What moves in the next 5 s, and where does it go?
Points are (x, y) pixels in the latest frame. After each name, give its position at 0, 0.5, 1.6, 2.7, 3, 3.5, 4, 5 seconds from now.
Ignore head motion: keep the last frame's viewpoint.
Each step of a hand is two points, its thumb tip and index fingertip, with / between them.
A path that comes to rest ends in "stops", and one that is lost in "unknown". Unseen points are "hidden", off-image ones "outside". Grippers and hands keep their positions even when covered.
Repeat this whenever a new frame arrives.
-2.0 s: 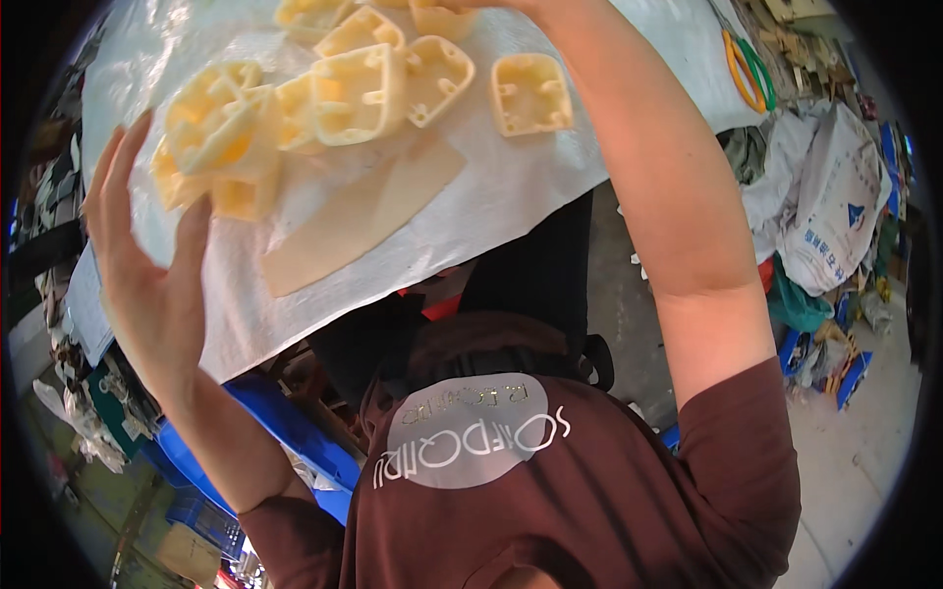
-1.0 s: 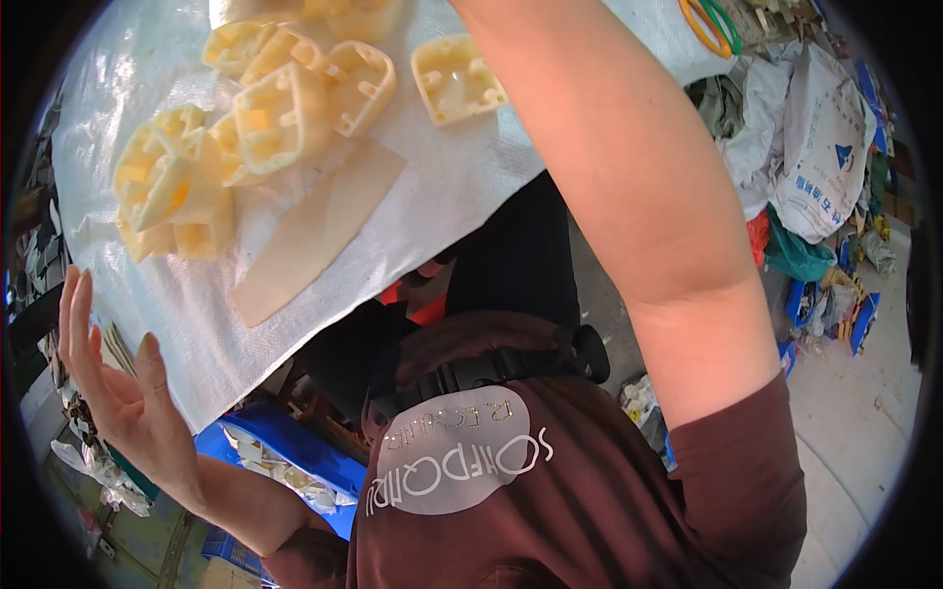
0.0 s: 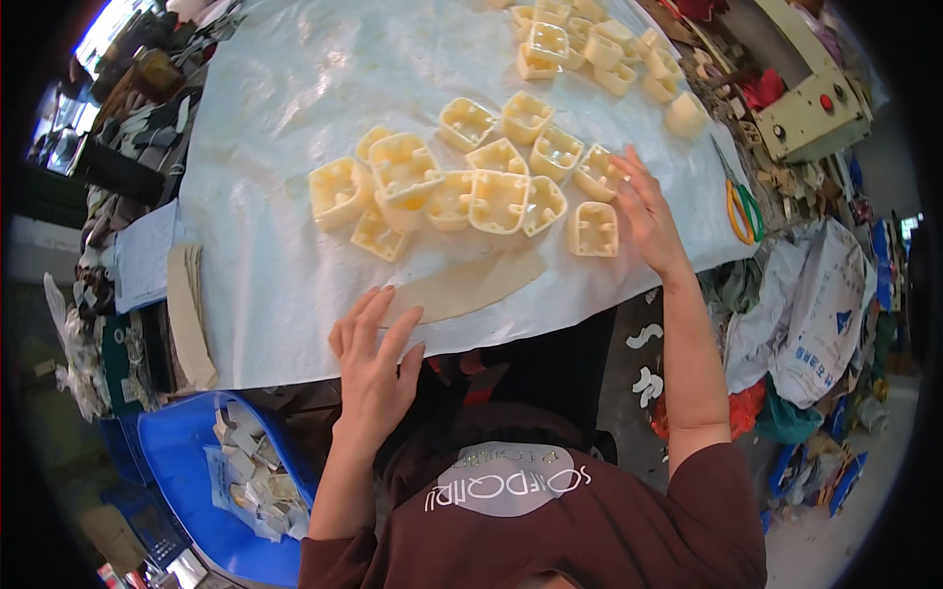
cream plastic heel block: (498, 202) (498, 202) (497, 190) (442, 325) (466, 353) (457, 363) (464, 375) (452, 366)
beige wrapping strip: (461, 289) (440, 299) (612, 284) (573, 311) (546, 374) (505, 383) (505, 386) (500, 375)
left hand: (409, 350)/(415, 317) (410, 341)/(415, 333) (505, 238)/(530, 176) (385, 305)/(437, 284) (475, 379)/(439, 293) (452, 394)/(466, 355) (455, 403)/(467, 367) (481, 391)/(463, 373)
right hand: (615, 190)/(619, 162) (455, 336)/(451, 321) (622, 294)/(621, 288) (575, 320)/(571, 308) (545, 371)/(550, 355) (500, 399)/(517, 386) (496, 402)/(509, 387) (507, 415)/(533, 388)

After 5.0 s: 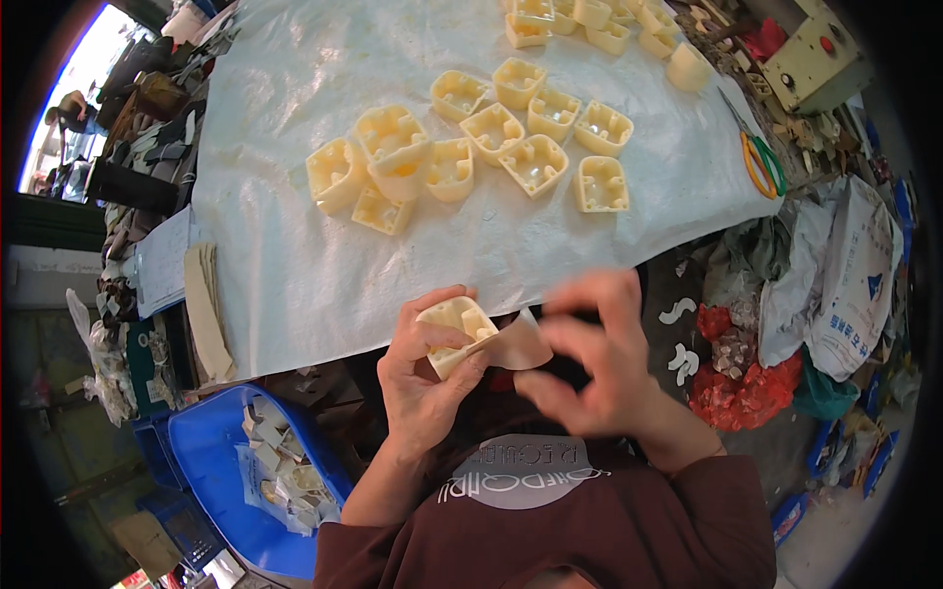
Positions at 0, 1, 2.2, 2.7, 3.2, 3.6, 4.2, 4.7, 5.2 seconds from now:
cream plastic heel block: (457, 333) (473, 354) (479, 327) (471, 335) (459, 315) (467, 328) (467, 334) (482, 343) (482, 341)
beige wrapping strip: (514, 345) (542, 311) (555, 295) (552, 296) (483, 403) (489, 381) (488, 393) (507, 385) (501, 378)
left hand: (490, 360)/(471, 342) (486, 412)/(474, 383) (532, 377)/(459, 277) (512, 388)/(480, 332) (470, 348)/(444, 324) (481, 376)/(456, 344) (488, 377)/(456, 348) (499, 384)/(471, 357) (493, 386)/(464, 355)
right hand: (517, 384)/(543, 352) (544, 312)/(528, 296) (528, 312)/(517, 295) (521, 315)/(525, 289) (489, 436)/(506, 413) (516, 356)/(530, 299) (542, 326)/(529, 284) (508, 363)/(499, 314) (506, 353)/(498, 306)

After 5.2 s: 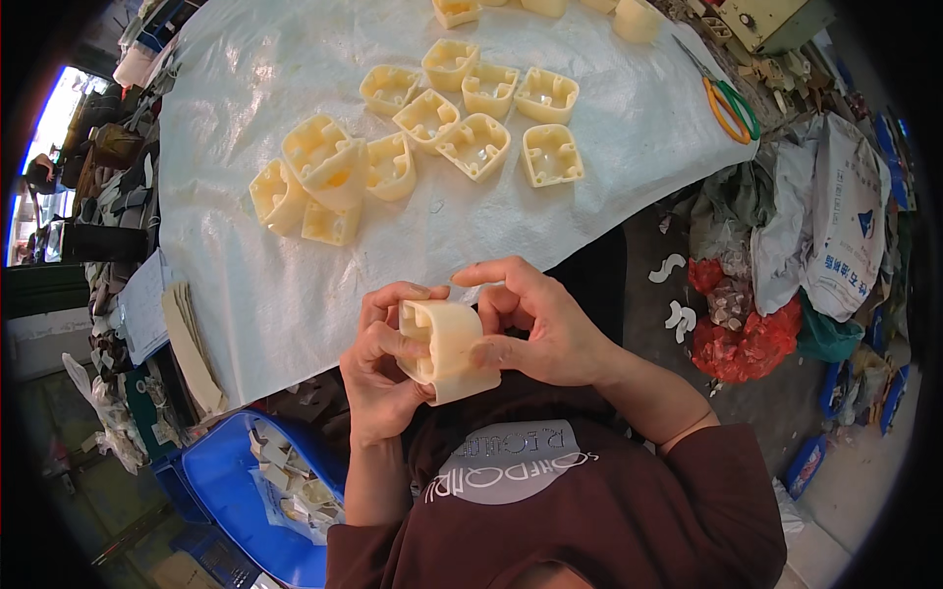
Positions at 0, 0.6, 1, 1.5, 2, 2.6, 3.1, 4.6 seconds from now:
cream plastic heel block: (441, 342) (435, 337) (449, 342) (415, 326) (403, 332) (435, 336) (445, 364) (445, 316)
beige wrapping strip: (466, 377) (453, 384) (476, 385) (422, 382) (416, 382) (503, 359) (504, 306) (487, 305)
left hand: (460, 387)/(426, 358) (446, 388)/(424, 352) (467, 383)/(436, 359) (429, 355)/(399, 349) (416, 369)/(383, 355) (463, 390)/(431, 354) (472, 418)/(444, 383) (492, 349)/(428, 303)
right hand: (464, 352)/(453, 303) (492, 335)/(457, 288) (473, 353)/(444, 301) (503, 333)/(465, 294) (624, 280)/(630, 265) (471, 353)/(490, 327) (478, 331)/(480, 314) (484, 302)/(500, 288)

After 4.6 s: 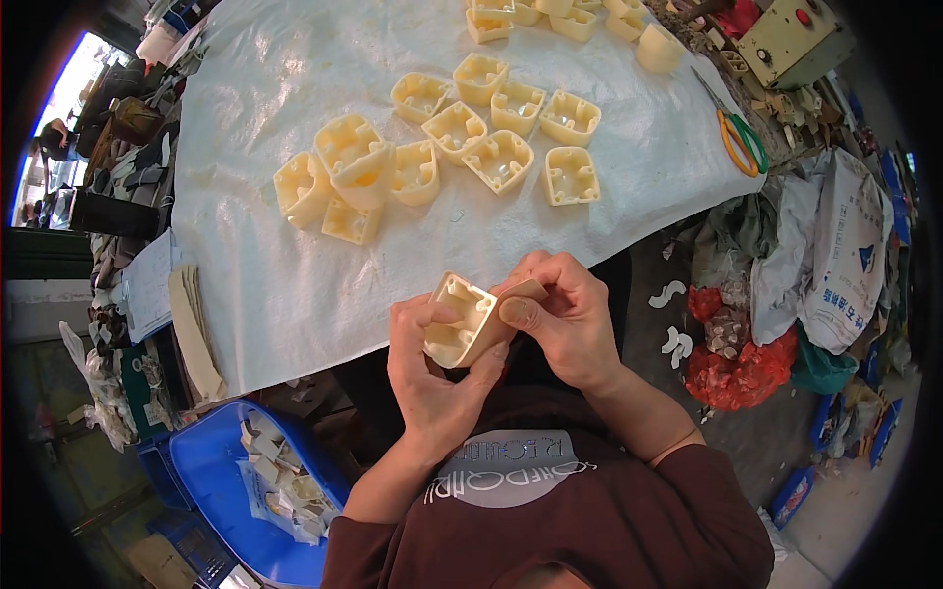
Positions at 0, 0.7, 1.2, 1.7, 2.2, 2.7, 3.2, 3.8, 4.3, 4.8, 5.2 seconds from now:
cream plastic heel block: (460, 321) (475, 337) (497, 367) (492, 312) (468, 320) (463, 338) (477, 348) (458, 327) (477, 309) (473, 293) (471, 310)
beige wrapping strip: (502, 314) (503, 342) (504, 383) (463, 345) (465, 335) (467, 326) (469, 317) hidden hidden (478, 315) (474, 325)
left hand: (502, 357)/(445, 307) (514, 363)/(469, 301) (525, 406)/(493, 349) (521, 390)/(431, 253) (457, 349)/(452, 259) (441, 344)/(463, 280) (458, 334)/(471, 268) (439, 297)/(438, 245) (399, 311)/(442, 248) (467, 332)/(440, 251) (443, 314)/(454, 263)
right hand: (502, 309)/(517, 298) (506, 370)/(509, 310) (517, 388)/(460, 287) (499, 349)/(462, 259) (475, 353)/(459, 271) (460, 397)/(459, 292) (495, 316)/(465, 296) (491, 335)/(456, 277) (483, 332)/(469, 265) (478, 340)/(479, 248) (496, 323)/(472, 261)

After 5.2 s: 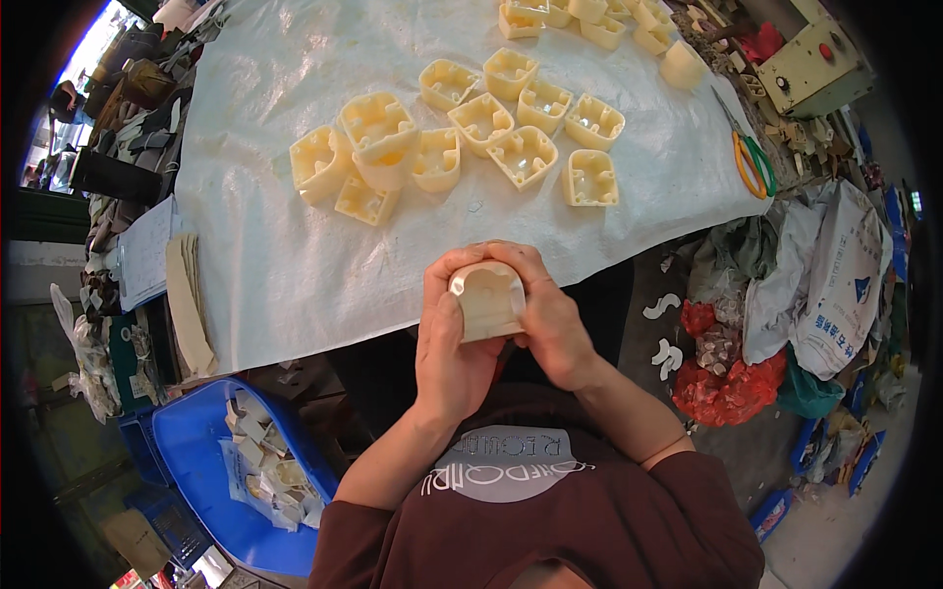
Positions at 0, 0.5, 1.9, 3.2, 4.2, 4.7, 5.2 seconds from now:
cream plastic heel block: (488, 300) (514, 355) (249, 427) hidden hidden hidden hidden
beige wrapping strip: (489, 317) (520, 370) (254, 430) hidden hidden hidden hidden
stack of beige strips: (187, 303) (187, 303) (187, 303) (268, 293) (435, 261) (463, 253) (463, 253)
left hand: (461, 302)/(474, 252) (517, 364)/(517, 292) (270, 431)/(242, 416) (259, 307)/(263, 261) (421, 306)/(394, 263) (422, 300)/(374, 250) (418, 308)/(370, 248)
right hand: (511, 316)/(491, 251) (512, 310)/(492, 316) (488, 291)/(480, 221) (384, 375)/(382, 243) (463, 285)/(446, 259) (457, 293)/(452, 281) (443, 280)/(435, 272)

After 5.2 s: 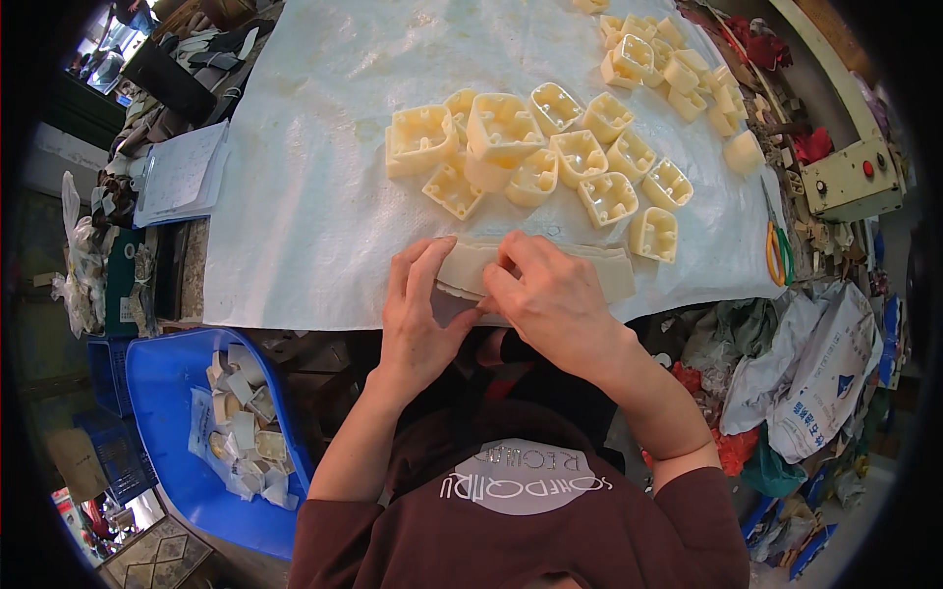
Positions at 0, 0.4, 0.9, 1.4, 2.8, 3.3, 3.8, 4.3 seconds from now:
beige wrapping strip: hidden hidden (478, 262) (532, 259) (602, 346) (654, 320) (651, 320) (553, 261)
left hand: (471, 310)/(452, 240) (469, 310)/(447, 242) (478, 299)/(444, 244) (479, 294)/(490, 257) (583, 336)/(603, 324) (481, 150)/(518, 104) (499, 158)/(513, 125) (503, 144)/(501, 122)
right hand: (511, 291)/(508, 281) (508, 295)/(503, 276) (516, 278)/(510, 269) (553, 247)/(546, 237) (602, 345)/(596, 304) (649, 335)/(651, 309) (659, 333)/(650, 324) (564, 251)/(554, 224)

